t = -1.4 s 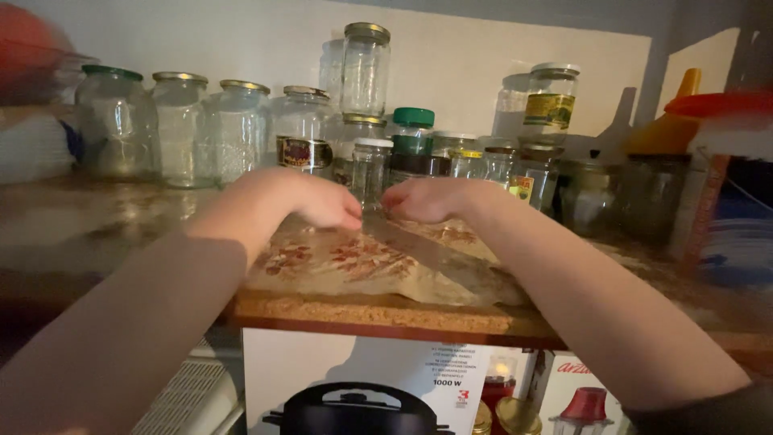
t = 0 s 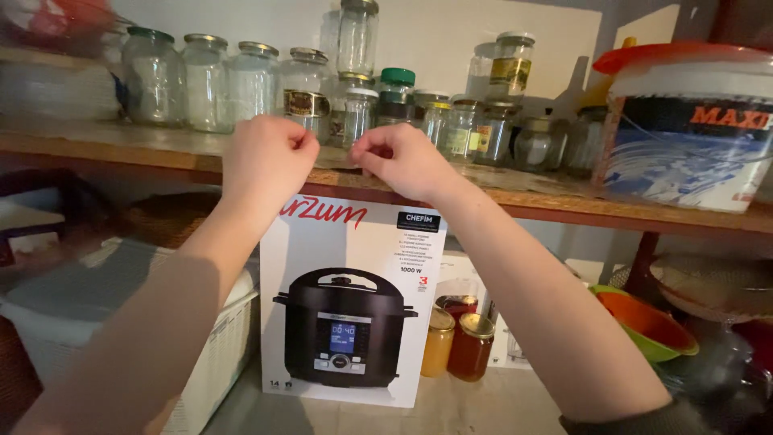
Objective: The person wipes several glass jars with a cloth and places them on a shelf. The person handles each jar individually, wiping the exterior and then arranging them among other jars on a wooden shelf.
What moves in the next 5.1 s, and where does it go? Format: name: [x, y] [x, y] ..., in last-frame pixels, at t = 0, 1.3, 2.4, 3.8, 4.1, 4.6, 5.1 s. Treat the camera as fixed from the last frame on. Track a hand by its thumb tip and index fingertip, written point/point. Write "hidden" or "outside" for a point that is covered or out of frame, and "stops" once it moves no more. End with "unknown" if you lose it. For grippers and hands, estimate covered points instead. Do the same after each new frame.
left hand: [311, 140]/[305, 162] [284, 372]/[284, 384] outside unknown
right hand: [357, 159]/[351, 163] [351, 336]/[344, 347] outside unknown

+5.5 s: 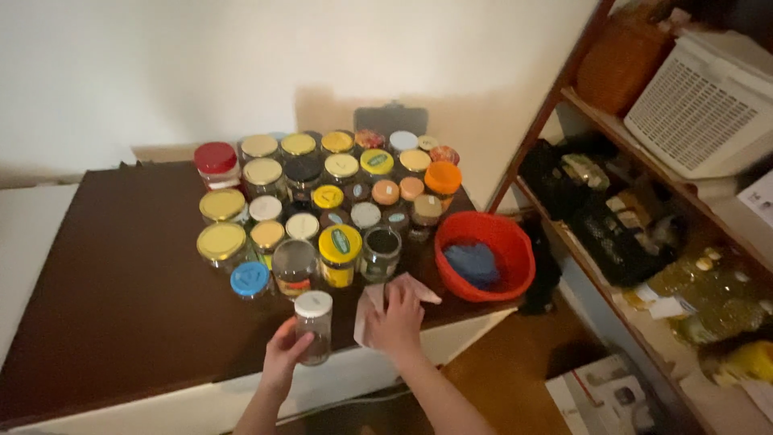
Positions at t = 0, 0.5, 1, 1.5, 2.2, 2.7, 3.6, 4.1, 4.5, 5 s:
small glass jar with white lid: [313, 327] [321, 340] [365, 358] [361, 376] [355, 346] [367, 288] [377, 305] [379, 273] [389, 252] [385, 265]
pale pink cloth: [389, 307] [382, 335] [408, 338] [394, 373] [388, 343] [400, 305] [399, 332] [404, 328] [376, 299] [407, 297]
left hand: [311, 334]/[307, 317] [319, 340]/[313, 328] [369, 351]/[365, 343] [379, 359]/[380, 349] [369, 316]/[376, 325] [353, 265]/[359, 270] [369, 261]/[371, 263] [346, 255]/[362, 258] [370, 292]/[390, 273] [371, 267]/[368, 275]
right hand: [371, 310]/[390, 287] [399, 319]/[404, 320] [397, 349]/[397, 336] [393, 316]/[390, 314] [373, 316]/[385, 298] [411, 275]/[411, 283] [382, 284]/[379, 304] [424, 256]/[402, 277] [406, 262]/[403, 263] [395, 267]/[423, 239]

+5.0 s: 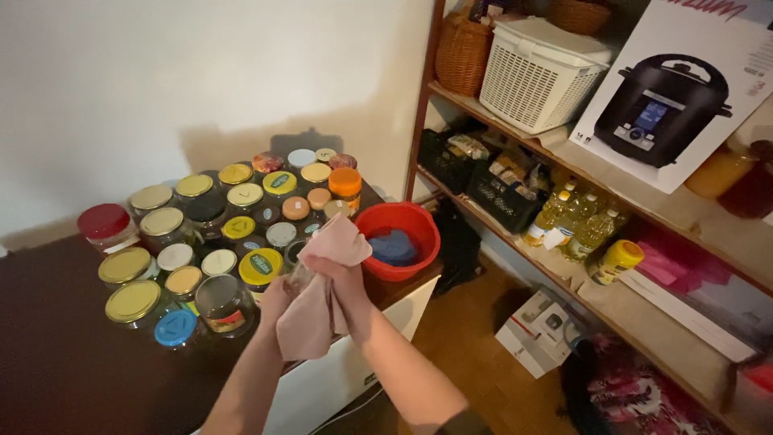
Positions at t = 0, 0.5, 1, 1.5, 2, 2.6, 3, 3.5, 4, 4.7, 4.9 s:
small glass jar with white lid: [303, 271] [307, 259] [320, 253] [320, 254] [322, 258] [318, 256] [315, 250] [307, 253] [295, 273] [315, 298] [312, 288]
pale pink cloth: [321, 288] [321, 282] [339, 271] [339, 272] [340, 271] [334, 270] [329, 289] [321, 309] [340, 254] [316, 256] [339, 262]
left hand: [295, 279]/[294, 287] [275, 271]/[278, 267] [317, 289]/[294, 265] [318, 285]/[296, 258] [326, 288]/[300, 257] [320, 286]/[297, 259] [320, 281]/[296, 261] [319, 290]/[288, 261] [309, 301]/[281, 277] [329, 318]/[300, 284] [322, 314]/[292, 282]
right hand: [303, 266]/[324, 237] [302, 247]/[325, 239] [305, 246]/[320, 239] [324, 248]/[323, 246] [301, 257]/[316, 251] [295, 258]/[313, 246] [318, 249]/[302, 252] [299, 245]/[293, 255] [321, 237]/[335, 235] [301, 239]/[312, 247] [327, 228]/[336, 233]

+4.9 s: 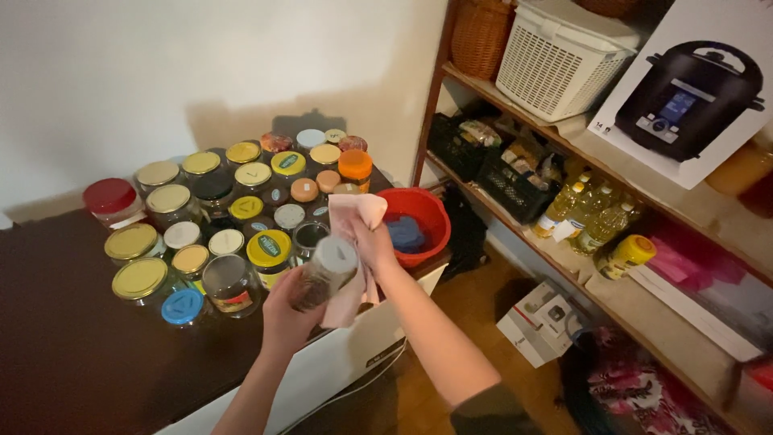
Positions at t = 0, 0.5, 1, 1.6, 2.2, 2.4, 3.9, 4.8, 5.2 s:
small glass jar with white lid: [324, 273] [304, 252] [311, 260] [314, 256] [341, 261] [343, 263] [282, 260] [306, 257] [312, 241]
pale pink cloth: [351, 248] [328, 250] [317, 241] [337, 247] [342, 296] [346, 301] [331, 293] [325, 309] [325, 309]
left hand: [333, 299]/[304, 266] [324, 270]/[302, 257] [329, 285]/[308, 258] [331, 276]/[306, 257] [336, 278]/[323, 260] [330, 270]/[327, 260] [305, 281]/[276, 267] [322, 282]/[291, 260] [304, 266]/[294, 247]
right hand: [340, 212]/[349, 218] [327, 249]/[324, 237] [320, 265]/[309, 259] [350, 253]/[342, 255] [362, 232]/[340, 236] [362, 230]/[339, 249] [347, 279]/[353, 278] [309, 297]/[323, 252] [298, 279]/[326, 235]

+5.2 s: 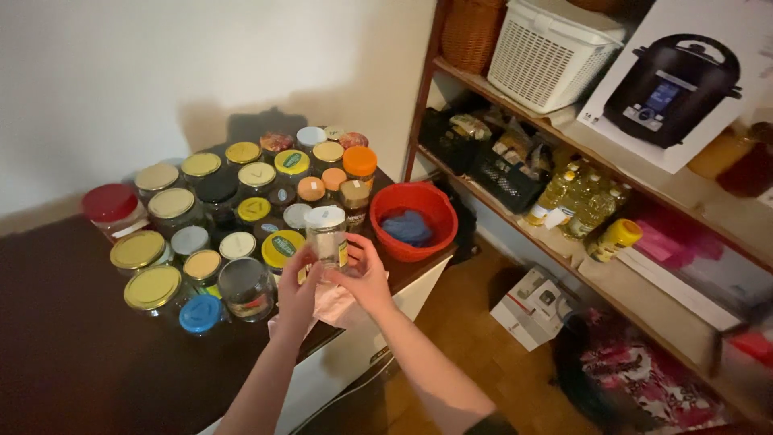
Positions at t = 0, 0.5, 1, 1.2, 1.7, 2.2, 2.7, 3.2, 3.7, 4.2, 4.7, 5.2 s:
small glass jar with white lid: [327, 239] [369, 214] [444, 205] [481, 195] [565, 172] [613, 151] [659, 82] outside outside outside outside outside
left hand: [319, 264]/[307, 245] [365, 238]/[351, 216] [436, 229]/[421, 206] [472, 215]/[455, 194] [550, 195]/[538, 174] [598, 171]/[585, 151] [647, 97]/[630, 82] [685, 7]/outside outside outside outside outside
right hand: [319, 276]/[342, 233] [358, 252]/[385, 208] [435, 236]/[463, 199] [474, 225]/[500, 190] [569, 200]/[582, 171] [613, 177]/[631, 149] [645, 106]/[677, 81] [686, 11]/outside outside outside outside outside

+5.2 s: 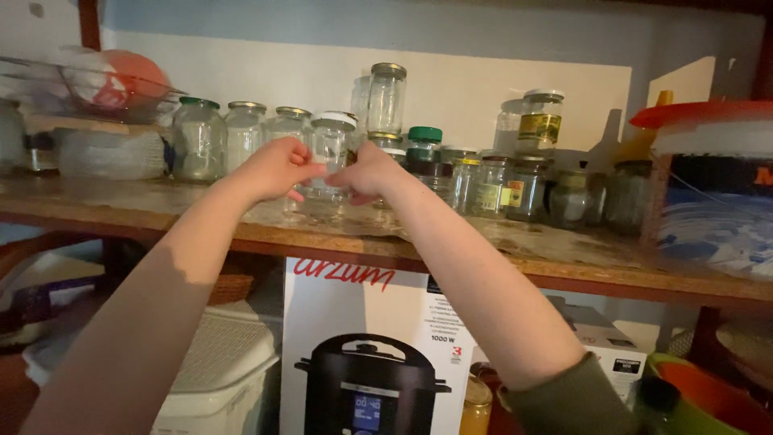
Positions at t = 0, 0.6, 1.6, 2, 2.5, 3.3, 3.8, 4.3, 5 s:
small glass jar with white lid: [331, 155] [326, 171] [347, 185] [357, 187] [359, 183] [352, 177] stops
left hand: [327, 168]/[309, 157] [320, 186]/[305, 174] [310, 213]/[322, 207] [316, 224]/[330, 201] [332, 212]/[337, 198] [321, 220]/[337, 191] [322, 208]/[341, 201] [321, 205]/[341, 203] [335, 218]/[342, 214]
right hand: [322, 184]/[352, 165] [315, 195]/[348, 164] [345, 210]/[371, 188] [365, 228]/[381, 200] [370, 211]/[379, 208] [369, 208]/[346, 204] [368, 216]/[359, 211] [388, 219]/[396, 229] [369, 213]/[365, 219]

